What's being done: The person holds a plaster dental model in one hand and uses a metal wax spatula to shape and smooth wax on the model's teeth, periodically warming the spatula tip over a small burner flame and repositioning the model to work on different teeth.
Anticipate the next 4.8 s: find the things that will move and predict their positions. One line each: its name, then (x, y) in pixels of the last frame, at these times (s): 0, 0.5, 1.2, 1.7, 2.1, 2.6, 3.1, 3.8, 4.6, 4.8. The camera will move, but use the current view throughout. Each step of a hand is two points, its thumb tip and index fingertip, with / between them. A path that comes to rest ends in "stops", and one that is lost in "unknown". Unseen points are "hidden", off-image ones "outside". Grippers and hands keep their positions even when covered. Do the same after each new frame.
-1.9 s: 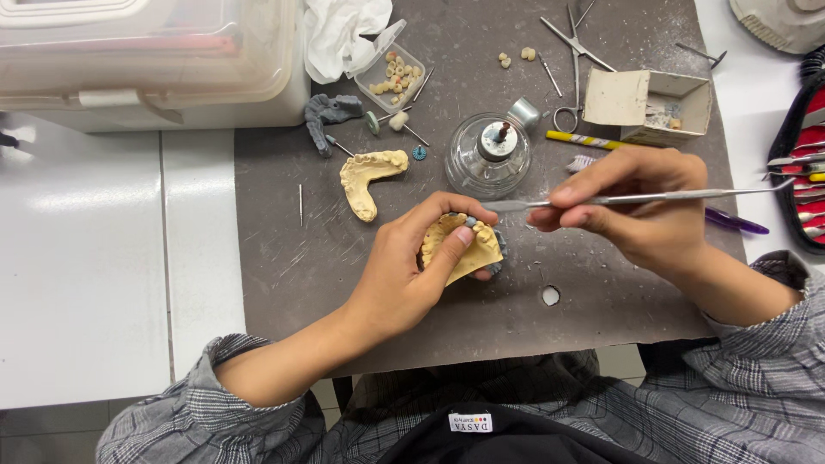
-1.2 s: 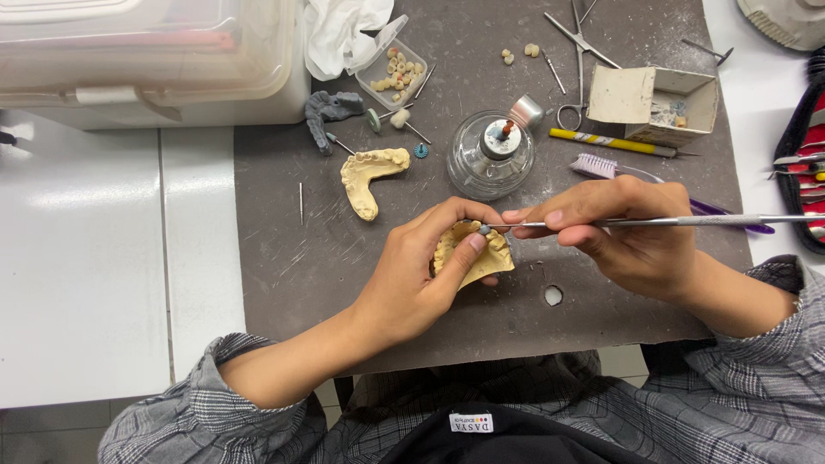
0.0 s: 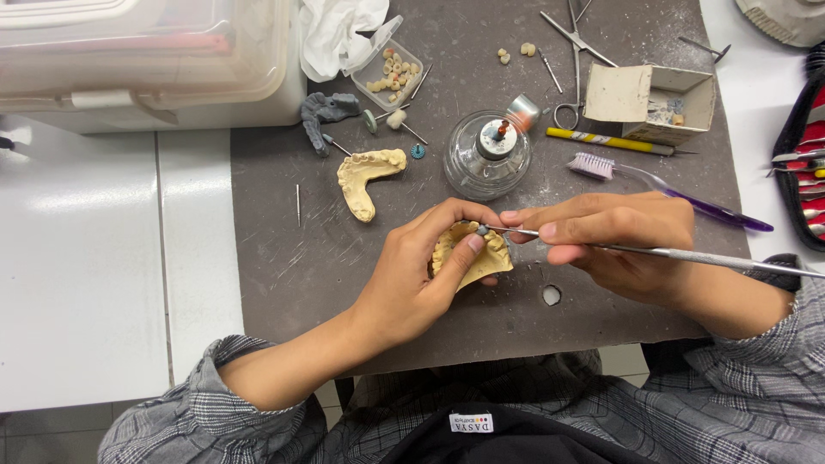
metal wax spatula: (664, 253) (664, 266) (700, 140) (650, 116) (644, 117) (634, 117) (633, 117) (619, 134) (577, 151) (577, 150)
right hand: (554, 261)/(551, 233) (553, 268)/(548, 236) (661, 138)/(666, 120) (609, 119)/(607, 113) (608, 120)/(605, 116) (602, 120)/(598, 115) (601, 121)/(599, 115) (569, 166)/(579, 155) (541, 197)/(548, 188) (538, 200)/(546, 188)

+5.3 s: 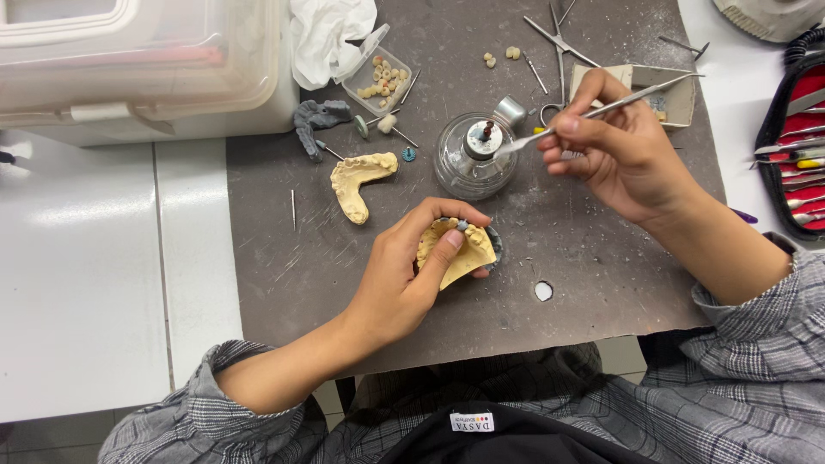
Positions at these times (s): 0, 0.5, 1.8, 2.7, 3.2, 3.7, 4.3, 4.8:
metal wax spatula: (601, 110) (610, 103) (644, 244) stops
right hand: (569, 125)/(576, 118) (579, 105)/(584, 101) (548, 237)/(573, 214) stops

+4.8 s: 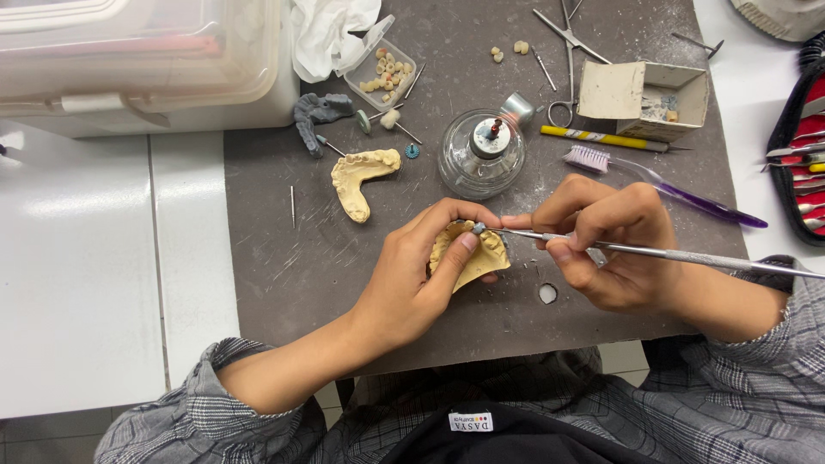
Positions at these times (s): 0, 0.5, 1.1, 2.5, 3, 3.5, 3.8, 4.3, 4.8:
metal wax spatula: (651, 251) (651, 253) (651, 254) (631, 120) (622, 124) (626, 128) (599, 149) (585, 149) (581, 151)
right hand: (554, 238)/(581, 220) (553, 240)/(579, 219) (551, 241)/(580, 223) (594, 119)/(601, 117) (590, 124)/(591, 123) (588, 131)/(603, 132) (544, 187)/(558, 176) (535, 193)/(550, 185) (533, 191)/(547, 184)

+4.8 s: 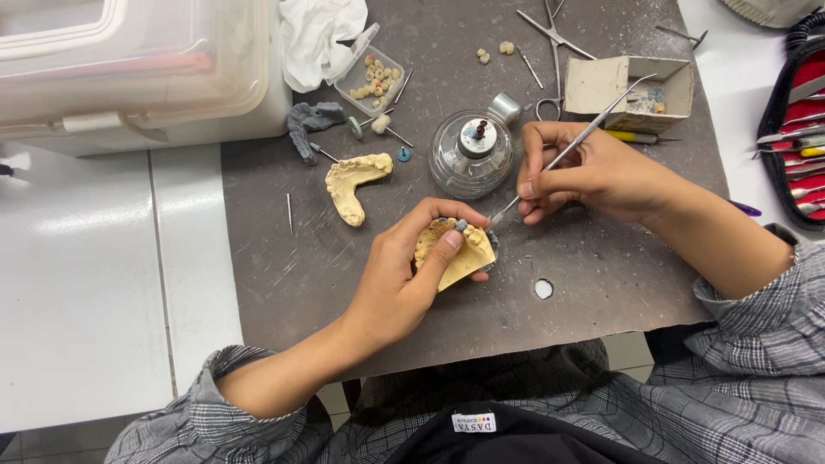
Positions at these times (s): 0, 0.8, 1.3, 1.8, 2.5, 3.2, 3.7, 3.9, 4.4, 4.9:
metal wax spatula: (572, 144) (611, 107) (644, 211) (647, 244) (648, 263) (646, 268) (651, 258) (654, 253) (624, 249) (648, 229)
left hand: (460, 232)/(480, 225) (465, 237)/(485, 228) (466, 242)/(478, 223) (469, 249)/(488, 230) (470, 250)/(490, 231) (470, 251)/(490, 232) (468, 243)/(485, 228) (469, 236)/(489, 231) (468, 234)/(488, 229) (470, 243)/(489, 234)
right hand: (527, 186)/(540, 178) (581, 103)/(590, 105) (563, 219)/(587, 198) (558, 241)/(583, 224) (554, 251)/(572, 240) (552, 252)/(575, 244) (568, 244)/(591, 223) (577, 233)/(606, 211) (559, 236)/(588, 216) (558, 251)/(563, 222)

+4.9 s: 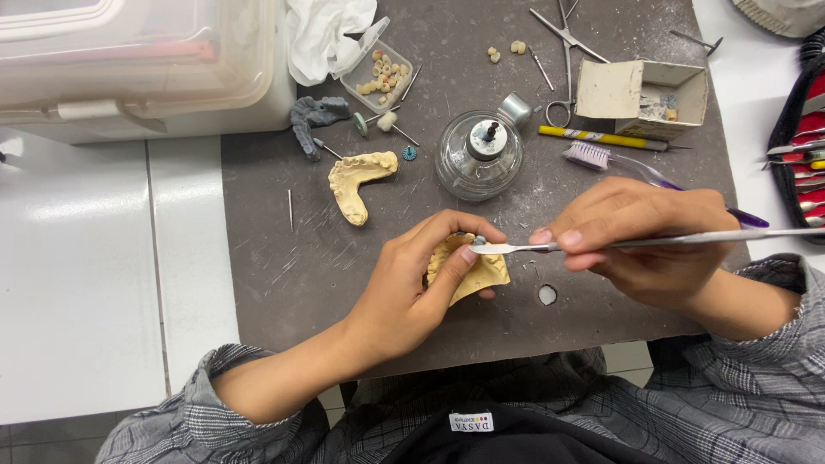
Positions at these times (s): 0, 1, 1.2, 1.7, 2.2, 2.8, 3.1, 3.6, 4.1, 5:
yellow plaster dental model with blue wax tooth: (469, 267) (472, 270) (472, 270) (472, 269) (484, 313) (491, 358) (492, 357) (492, 357) (483, 315) (483, 315)
metal wax spatula: (657, 241) (661, 268) (661, 268) (665, 252) (703, 199) (698, 181) (698, 180) (699, 180) (689, 136) (686, 124)
left hand: (474, 248)/(493, 239) (479, 255)/(499, 240) (476, 254)/(499, 243) (477, 252)/(496, 241) (494, 296)/(521, 291) (500, 347)/(522, 353) (499, 346)/(520, 352) (500, 346)/(520, 352) (494, 297)/(523, 294) (494, 297)/(519, 294)
right hand: (563, 259)/(570, 230) (577, 277)/(566, 245) (580, 277)/(571, 246) (600, 266)/(579, 240) (688, 218)/(670, 174) (695, 203)/(671, 166) (695, 201)/(674, 164) (694, 202)/(677, 166) (659, 139)/(653, 132) (652, 123)/(644, 123)

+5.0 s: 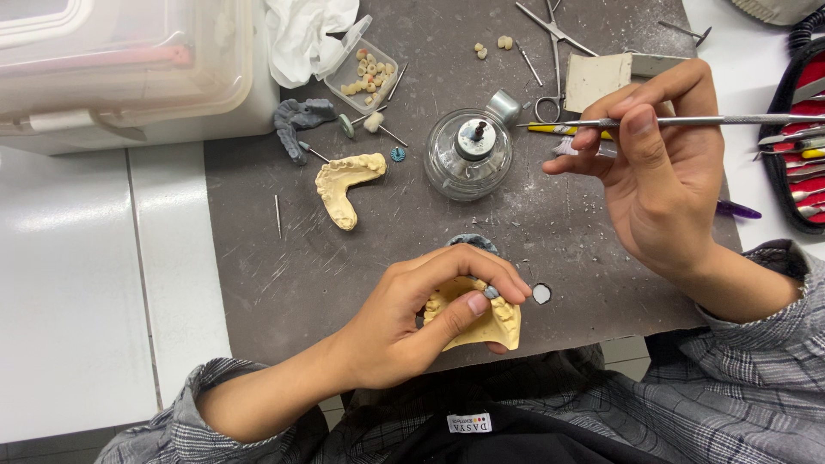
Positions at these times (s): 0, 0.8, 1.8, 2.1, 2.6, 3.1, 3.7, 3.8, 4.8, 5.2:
yellow plaster dental model with blue wax tooth: (476, 317) (477, 309) (473, 301) (473, 301) (474, 297) (473, 287) (474, 284) stops
metal wax spatula: (677, 121) (677, 139) (569, 192) stops
yellow-handled carving tool: (565, 130) (565, 130) (565, 130) (587, 133) (674, 24) (748, 232) (652, 304) (654, 305) (635, 312) (632, 310)
small open cardboard box: (621, 77) (621, 77) (621, 77) (639, 65) stops
left hand: (486, 299)/(512, 295) (482, 292)/(510, 287) (475, 284)/(500, 276) (475, 287)/(500, 279) (479, 283)/(501, 274) (476, 272)/(500, 261) (476, 270)/(497, 255) stops
right hand: (643, 116)/(635, 115) (651, 144)/(635, 124) (571, 231)/(551, 106) (605, 132)/(610, 106) (665, 77)/(685, 56) (670, 273)/(679, 234) (546, 294)/(585, 279) (546, 294)/(586, 280) (536, 291)/(572, 288) (533, 288)/(567, 287)

